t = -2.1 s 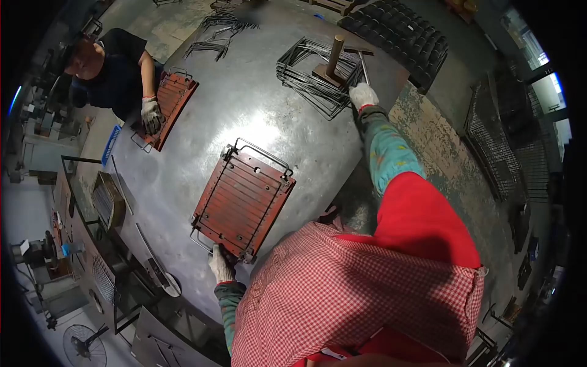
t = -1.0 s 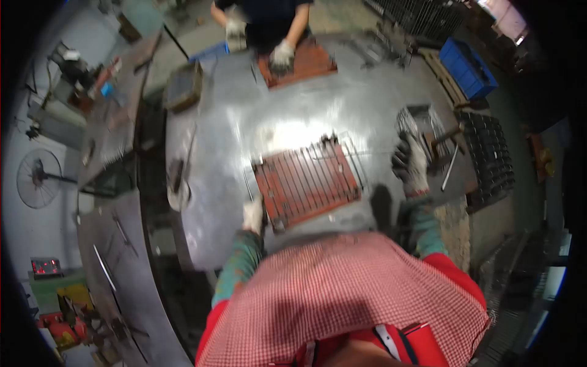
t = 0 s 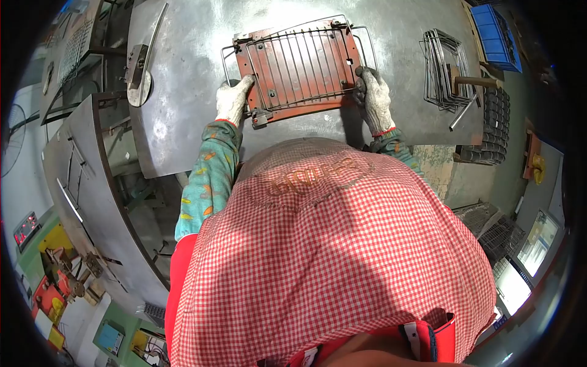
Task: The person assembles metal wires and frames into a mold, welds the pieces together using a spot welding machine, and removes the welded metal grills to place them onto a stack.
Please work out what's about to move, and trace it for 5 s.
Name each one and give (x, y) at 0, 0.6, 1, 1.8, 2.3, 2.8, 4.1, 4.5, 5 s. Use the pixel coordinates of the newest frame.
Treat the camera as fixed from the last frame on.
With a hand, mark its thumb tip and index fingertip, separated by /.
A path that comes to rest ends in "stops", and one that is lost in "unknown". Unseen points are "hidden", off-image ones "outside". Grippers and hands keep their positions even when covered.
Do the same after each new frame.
red-brown mold with wires and handles: (297, 70) (301, 73) (302, 73) (301, 68) (297, 61) (341, 38) outside stops
left hand: (251, 78)/(243, 87) (258, 79)/(238, 89) (258, 79)/(238, 88) (255, 78)/(240, 89) (240, 81)/(244, 88) (233, 102)/(219, 90) (211, 108)/(199, 98) (210, 111)/(201, 103) (112, 211)/(108, 210)
right hand: (365, 71)/(358, 71) (359, 80)/(352, 78) (369, 77)/(374, 70) (352, 61)/(374, 48) (345, 43)/(368, 26) (282, 94)/(289, 87) (280, 42)/(280, 27) (246, 53)/(249, 37) (78, 132)/(80, 121)

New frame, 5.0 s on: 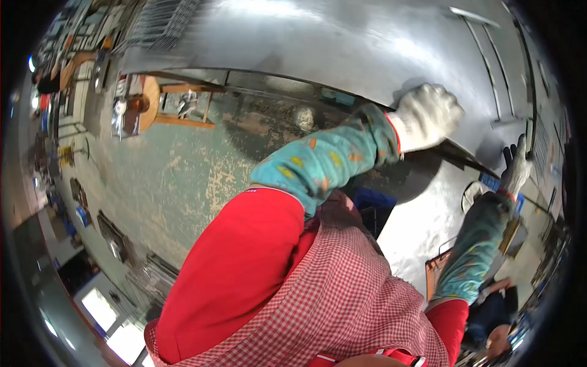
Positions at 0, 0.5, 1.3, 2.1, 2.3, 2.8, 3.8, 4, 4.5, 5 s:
orange-brown mold with wires and handles: (437, 273) (437, 273) (448, 269) (434, 254) (422, 253) (415, 256) (416, 262) (415, 255) (418, 256) (421, 260)
H-shaped flat metal frame: (488, 68) (475, 163) (408, 321) (427, 310) (424, 305) (424, 283) (426, 288) (427, 282) (427, 281) (433, 281)
left hand: (453, 134)/(456, 122) (445, 119)/(447, 104) (425, 280)/(432, 278) (457, 257)/(451, 251) (449, 252)/(445, 241) (440, 266)/(441, 247) (436, 272)/(441, 263) (437, 265)/(444, 259) (437, 264)/(447, 252) (440, 277)/(454, 252)
right hand: (515, 140)/(516, 141) (476, 195)/(478, 192) (379, 336)/(382, 331) (406, 332)/(409, 326) (405, 327)/(409, 321) (418, 309)/(416, 308) (423, 312)/(423, 312) (423, 306)/(422, 307) (422, 307)/(426, 312) (422, 308)/(419, 308)

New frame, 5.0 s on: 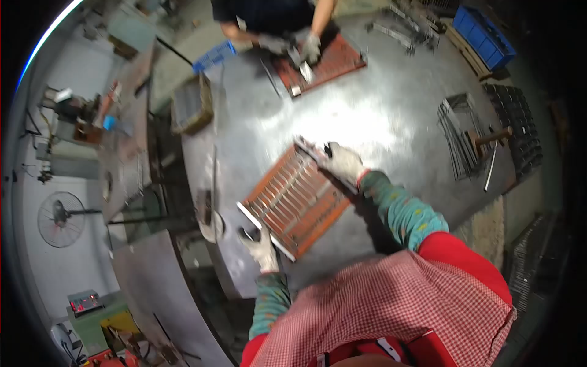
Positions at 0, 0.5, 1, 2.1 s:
orange-brown mold with wires and handles: (295, 200) (303, 203) (305, 207) (311, 264)
H-shaped flat metal frame: (286, 195) (300, 200) (303, 204) (308, 264)
left hand: (264, 223)/(240, 229) (261, 224)/(251, 225) (265, 229)/(259, 233) (294, 309)/(290, 311)
right hand: (322, 162)/(331, 150) (337, 178)/(347, 168) (340, 181)/(348, 172) (324, 206)/(321, 191)

